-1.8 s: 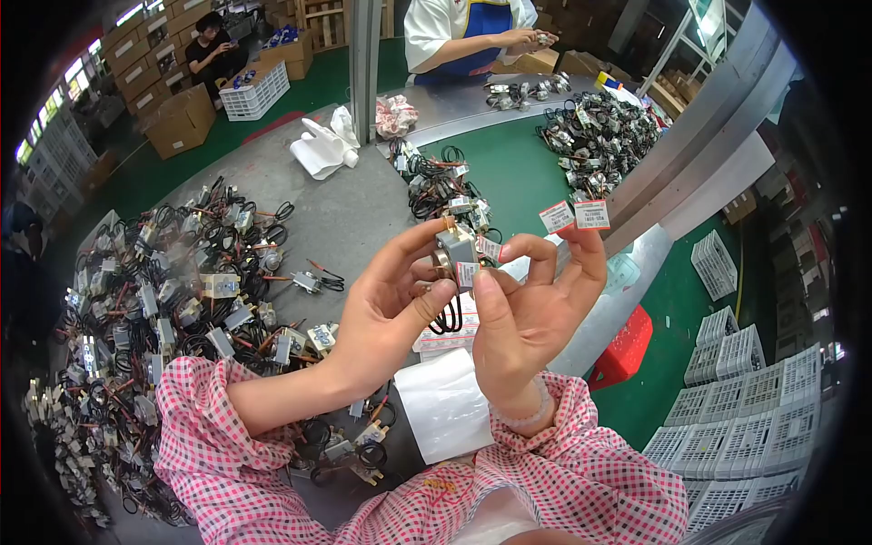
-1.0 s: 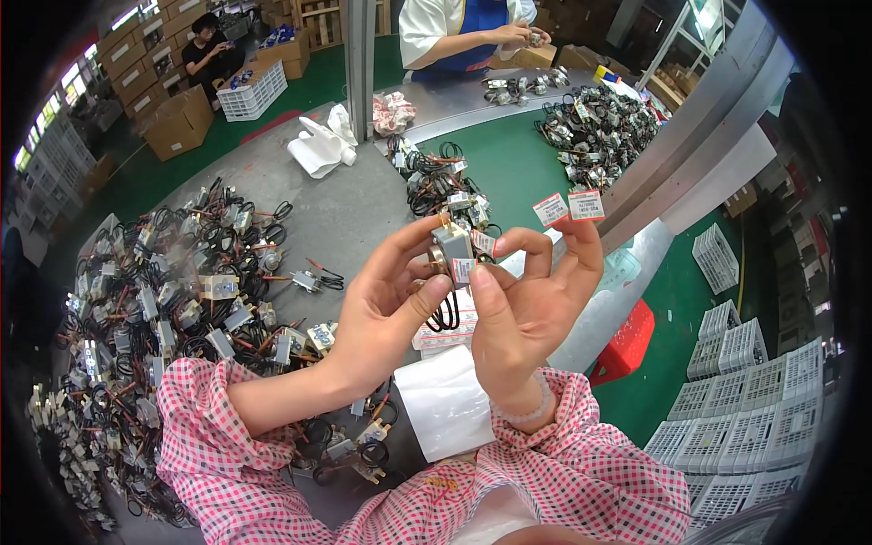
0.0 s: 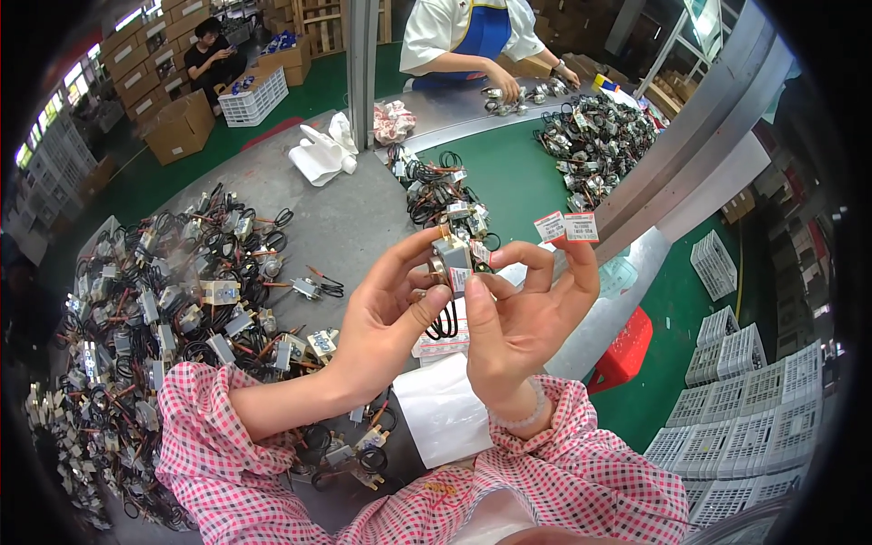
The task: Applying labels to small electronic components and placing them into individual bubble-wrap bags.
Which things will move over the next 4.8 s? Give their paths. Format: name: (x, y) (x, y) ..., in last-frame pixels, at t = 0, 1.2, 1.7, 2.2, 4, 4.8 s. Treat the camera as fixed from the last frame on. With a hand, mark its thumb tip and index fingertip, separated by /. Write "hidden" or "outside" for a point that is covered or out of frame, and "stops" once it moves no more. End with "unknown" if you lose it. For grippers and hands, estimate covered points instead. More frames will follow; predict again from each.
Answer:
grey metal component with coiled black cable: (452, 260) hidden (449, 260) (441, 264) (416, 169) hidden
small red-bordered white label: (549, 226) (542, 217) (544, 223) (517, 239) hidden hidden
small red-bordered white label: (580, 226) (569, 212) (567, 220) (528, 232) hidden hidden
right hand: (474, 283)/(574, 230) (472, 275)/(558, 221) (467, 276)/(560, 229) (456, 276)/(525, 235) (474, 369)/(488, 340) (472, 374)/(486, 343)

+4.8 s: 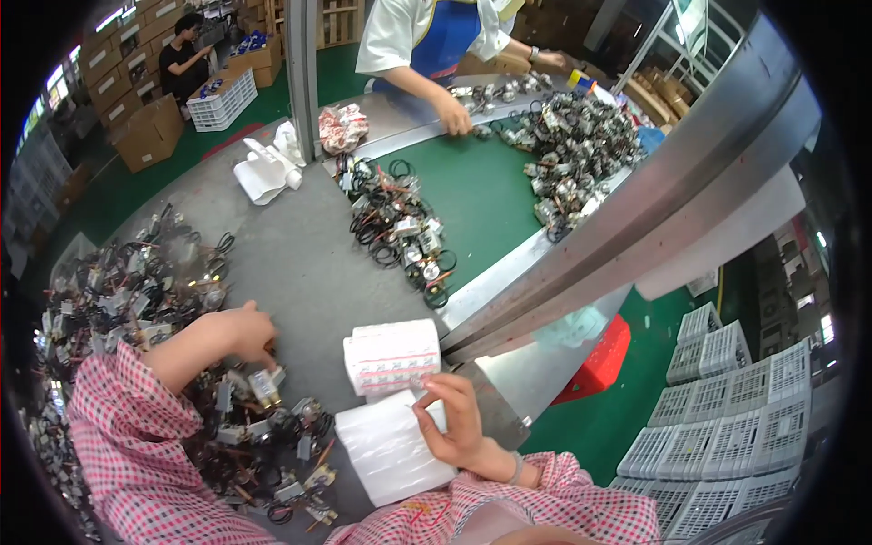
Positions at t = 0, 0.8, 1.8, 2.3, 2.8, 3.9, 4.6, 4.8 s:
grey metal component with coiled black cable: hidden (274, 301) (351, 351) (348, 307) (351, 324) stops
small red-bordered white label: hidden hidden (362, 262) (369, 274) (364, 318) (360, 316) (362, 320) (366, 321)
small red-bordered white label: hidden hidden (421, 254) (459, 228) (402, 260) (394, 265) stops
small red-bordered white label: hidden hidden (470, 239) (521, 224) (427, 238) (412, 245) (417, 245) (419, 244)
left hand: (273, 366)/(270, 334) (251, 308)/(261, 289) (345, 363)/(361, 290) (340, 324)/(329, 241) (336, 323)/(345, 276) (339, 328)/(347, 294) (339, 327)/(350, 296) unknown
right hand: (421, 410)/(431, 384) (411, 414)/(417, 394) (383, 353)/(469, 246) (389, 336)/(508, 234) (374, 321)/(427, 247) (369, 320)/(411, 253) (371, 322)/(415, 255) (373, 323)/(418, 255)

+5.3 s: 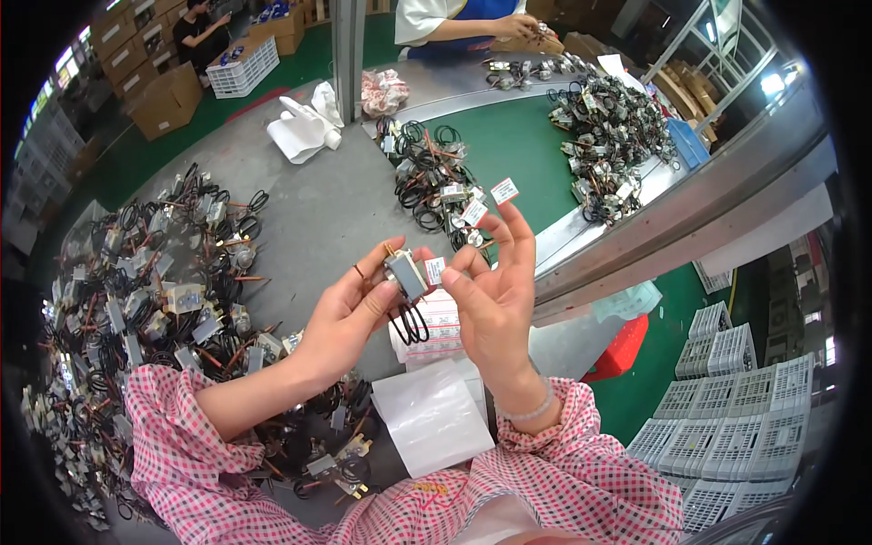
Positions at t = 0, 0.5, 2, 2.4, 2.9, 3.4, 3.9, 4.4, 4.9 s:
small red-bordered white label: (435, 271) (420, 284) (430, 276) (417, 287) (417, 289) (416, 288) (415, 287) (417, 292) (419, 276)
small red-bordered white label: (474, 213) (462, 225) (473, 218) (464, 226) (467, 222) (466, 221) (465, 220) (466, 227) (481, 219)
small red-bordered white label: (504, 191) (490, 203) (506, 198) (500, 203) (503, 203) (502, 201) (499, 201) (499, 205) (501, 197)
right hand: (443, 276)/(498, 200) (432, 286)/(488, 215) (440, 281)/(505, 207) (427, 294)/(501, 212) (423, 295)/(504, 211) (424, 294)/(504, 210) (423, 291)/(500, 209) (423, 295)/(498, 214) (421, 286)/(493, 211)

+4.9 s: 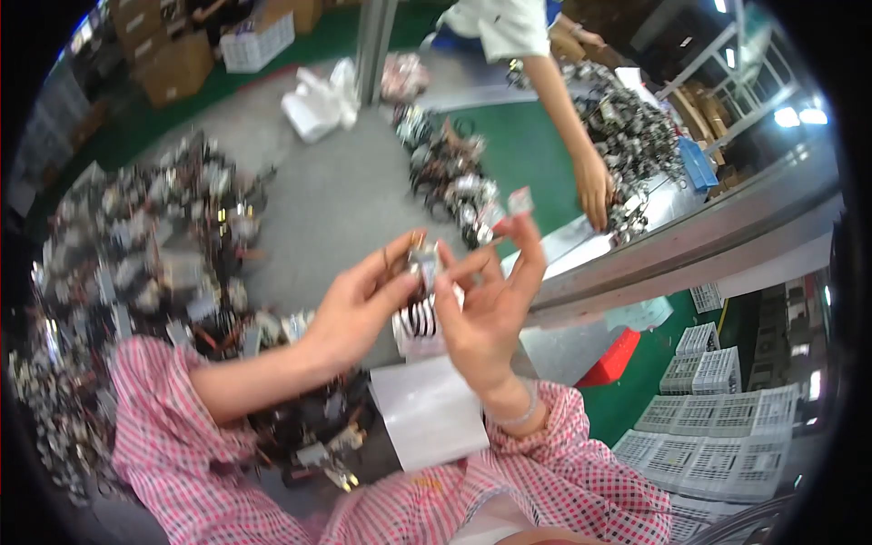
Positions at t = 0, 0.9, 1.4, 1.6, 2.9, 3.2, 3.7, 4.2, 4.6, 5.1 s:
grey metal component with coiled black cable: (424, 270) (496, 177) (518, 149) stops
grey metal component with coiled black cable: hidden hidden hidden hidden (268, 102) (412, 248) (472, 276) (432, 264) (410, 261) (416, 268)
small red-bordered white label: (497, 222) hidden hidden hidden hidden hidden (557, 215) (506, 215) (463, 223) (463, 239)
small red-bordered white label: (519, 202) hidden hidden hidden hidden (578, 404) (631, 206) (563, 206) (509, 209) (516, 211)
left hand: (410, 280)/(418, 240) (461, 219)/(496, 193) (347, 172)/(364, 149) (202, 191)/(206, 181) (275, 136)/(280, 100) (415, 300)/(449, 200) (432, 311)/(470, 229) (429, 305)/(410, 198) (421, 295)/(414, 209) (395, 260)/(411, 216)
right hand: (432, 284)/(511, 215) (486, 386)/(534, 363) (520, 380)/(551, 360) (516, 374)/(544, 353) (523, 385)/(543, 376) (563, 394)/(597, 388) (515, 281)/(605, 211) (484, 272)/(554, 216) (464, 269)/(507, 222) (464, 267)/(514, 221)

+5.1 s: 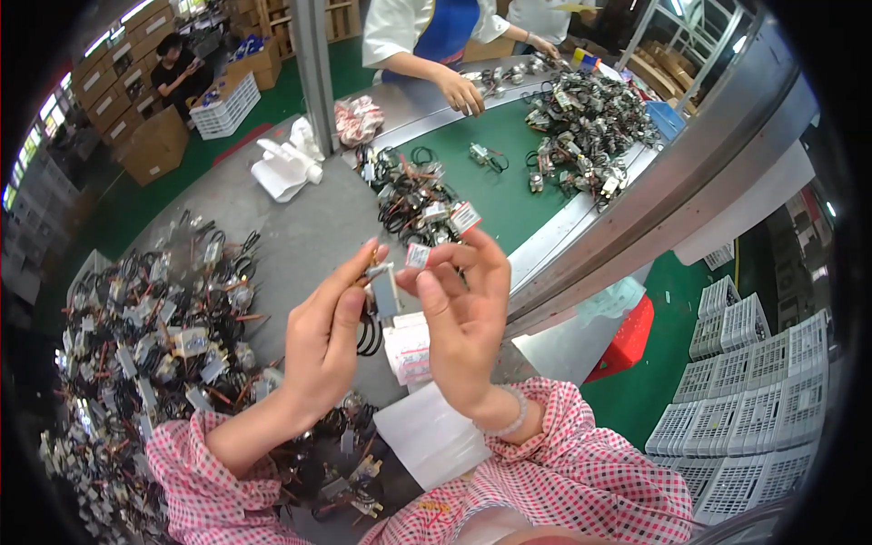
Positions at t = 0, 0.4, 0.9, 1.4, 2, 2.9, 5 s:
grey metal component with coiled black cable: (381, 292) (385, 296) (385, 303) (387, 296) (385, 291) (389, 295) (479, 168)
small red-bordered white label: (418, 256) (434, 275) (435, 264) (424, 279) (398, 299) (394, 301) hidden
small red-bordered white label: (465, 218) (489, 219) (486, 224) (485, 219) (446, 223) (438, 225) hidden
left hand: (360, 288)/(369, 244) (370, 293)/(378, 243) (362, 297)/(367, 246) (362, 290)/(365, 238) (356, 285)/(364, 236) (358, 288)/(373, 241) (464, 185)/(479, 167)
right hand: (424, 282)/(466, 228) (449, 284)/(487, 230) (408, 311)/(484, 234) (426, 295)/(491, 228) (405, 303)/(455, 231) (401, 303)/(446, 232) (421, 305)/(423, 300)

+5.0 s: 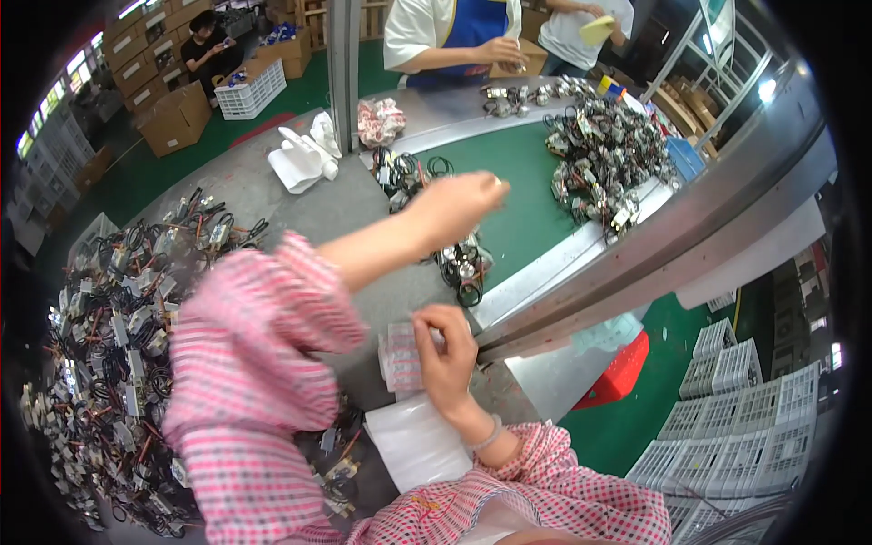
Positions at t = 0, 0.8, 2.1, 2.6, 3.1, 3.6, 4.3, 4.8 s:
grey metal component with coiled black cable: hidden hidden (318, 209) (388, 299) (392, 289) (380, 301) stops
small red-bordered white label: hidden (429, 303) (451, 285) (423, 280) (413, 287) (400, 294) (415, 296) (419, 295)
left hand: (481, 203)/(498, 187) (207, 194)/(208, 193) (291, 210)/(326, 185) (361, 309)/(375, 255) (379, 320)/(372, 262) (368, 321)/(365, 284) (370, 315)/(372, 291) (366, 314)/(367, 284)
right hand: (423, 318)/(426, 313) (433, 312)/(436, 307) (452, 298)/(456, 294) (434, 291)/(432, 291) (424, 299)/(424, 297) (406, 306)/(411, 305) (422, 303)/(423, 304) (428, 303)/(429, 302)

